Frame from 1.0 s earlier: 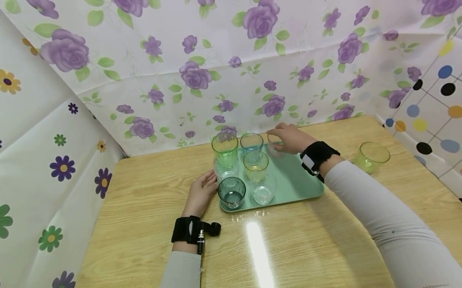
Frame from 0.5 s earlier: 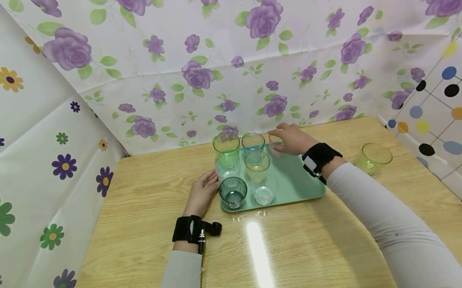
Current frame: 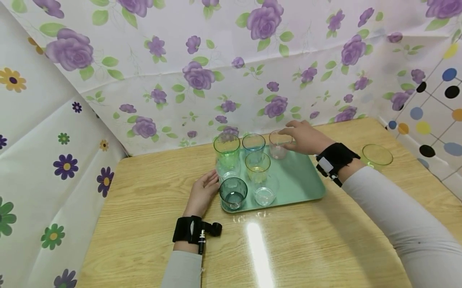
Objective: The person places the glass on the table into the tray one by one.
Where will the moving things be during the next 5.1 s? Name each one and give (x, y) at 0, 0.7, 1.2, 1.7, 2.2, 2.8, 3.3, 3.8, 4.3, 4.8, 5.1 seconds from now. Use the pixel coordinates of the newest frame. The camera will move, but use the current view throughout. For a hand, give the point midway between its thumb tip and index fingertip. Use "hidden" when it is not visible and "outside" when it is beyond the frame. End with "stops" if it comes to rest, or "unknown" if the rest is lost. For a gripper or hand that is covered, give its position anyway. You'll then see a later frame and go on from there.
yellow-green glass: (375, 158) (375, 158) (375, 158) (375, 158) (375, 158) (374, 159) (374, 160) (372, 160) (368, 161) (360, 158) (353, 157)
right hand: (278, 140) (306, 143) (321, 146) (336, 150) (351, 152) (355, 152) (356, 153) (353, 153) (346, 153) (338, 151) (332, 149)

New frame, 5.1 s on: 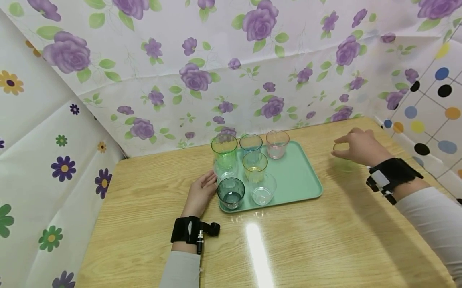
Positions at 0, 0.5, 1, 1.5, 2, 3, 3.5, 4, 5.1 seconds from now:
yellow-green glass: (346, 155) (338, 154) (320, 151) (308, 152) (297, 154) (287, 160) (284, 162) stops
right hand: (328, 148) (320, 146) (305, 142) (296, 143) (285, 147) (274, 153) (272, 156) stops

